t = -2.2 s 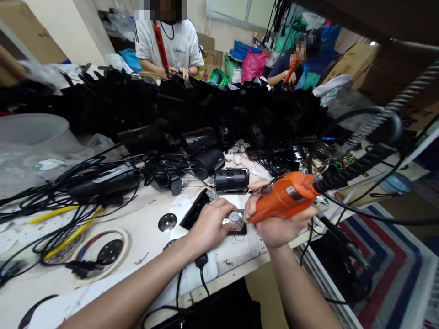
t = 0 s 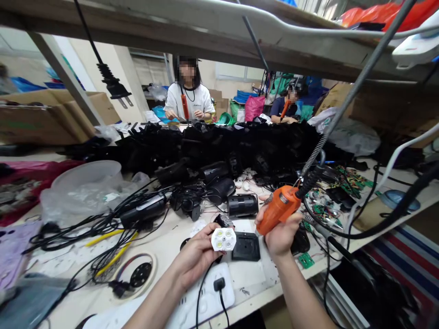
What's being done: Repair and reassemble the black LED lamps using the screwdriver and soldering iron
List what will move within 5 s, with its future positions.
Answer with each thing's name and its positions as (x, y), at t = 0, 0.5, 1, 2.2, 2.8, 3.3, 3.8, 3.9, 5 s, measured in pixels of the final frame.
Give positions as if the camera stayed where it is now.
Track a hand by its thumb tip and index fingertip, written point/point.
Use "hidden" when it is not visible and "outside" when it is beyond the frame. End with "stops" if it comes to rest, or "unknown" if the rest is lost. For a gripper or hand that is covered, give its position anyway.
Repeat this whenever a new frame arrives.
orange electric screwdriver: (279, 208) (274, 198) (293, 193) (293, 193) (293, 193) (293, 193) (293, 193) (293, 193) (286, 197)
white round LED module: (224, 239) (225, 240) (237, 233) (249, 245) stops
black perforated disc: hidden hidden hidden (188, 247) (189, 249) (183, 255) (195, 260) (201, 260) (221, 266)
open black lamp housing with circuit board: (215, 232) (215, 232) (217, 244) (216, 236) stops
left hand: (223, 243)/(219, 229) (224, 242)/(221, 230) (215, 235)/(217, 231) (190, 254)/(194, 239) (189, 253)/(193, 243) (183, 244)/(182, 244) (181, 242)/(187, 237) (186, 257)/(191, 234) (224, 277)/(224, 251)
right hand: (303, 214)/(263, 199) (280, 201)/(273, 193) (238, 241)/(237, 223) (252, 253)/(249, 234) (244, 252)/(240, 233) (209, 249)/(207, 256) (204, 256)/(213, 264) (206, 258)/(215, 265) (267, 197)/(273, 187)

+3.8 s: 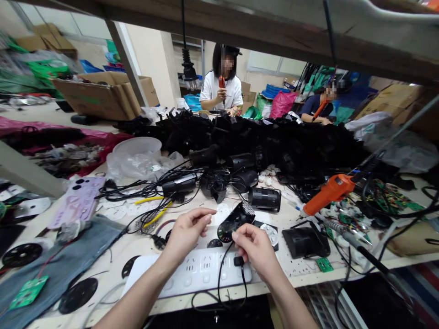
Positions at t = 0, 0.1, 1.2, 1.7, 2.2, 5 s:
orange electric screwdriver: (329, 194) (329, 194) (319, 196) (319, 206) hidden hidden
black perforated disc: (225, 233) (230, 234) (244, 245) (253, 254) (227, 234) hidden
black lamp shell with bracket: (306, 241) (306, 241) (306, 241) (306, 241) (306, 241) (311, 200)
left hand: (213, 216)/(216, 213) (217, 229)/(221, 211) (247, 254)/(248, 233) (251, 264)/(260, 249) (244, 223)/(237, 214) (308, 173)/(310, 182)
right hand: (232, 232)/(237, 241) (234, 234)/(239, 243) (298, 193)/(304, 185) (293, 201)/(298, 199) unknown

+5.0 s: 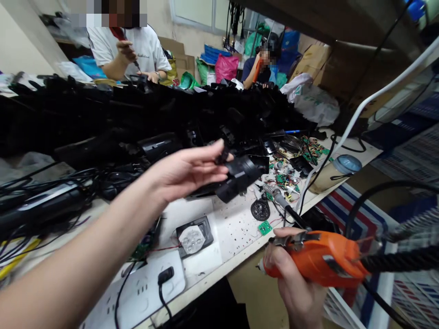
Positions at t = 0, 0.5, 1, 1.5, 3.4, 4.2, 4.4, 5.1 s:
orange electric screwdriver: hidden (298, 249) (288, 246) (266, 226) hidden hidden (261, 225) (307, 258)
black perforated disc: hidden hidden hidden hidden hidden hidden outside (146, 232)
black lamp shell with bracket: (237, 177) (242, 202) (237, 207) stops
black cylindrical lamp: (198, 183) (198, 183) (205, 175) (192, 178) (202, 190) stops
left hand: (224, 147)/(229, 157) (243, 181)/(243, 186) (214, 178)/(212, 179) (180, 159)/(190, 161) unknown

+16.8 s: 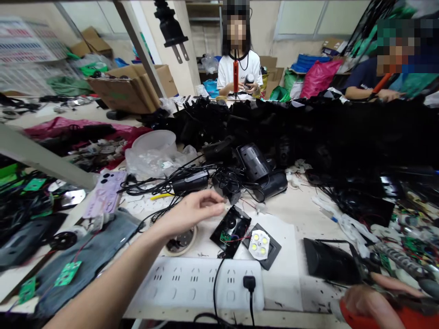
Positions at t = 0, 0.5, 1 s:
left hand: (227, 207)/(225, 205) (247, 206)/(243, 201) (326, 192)/(311, 193)

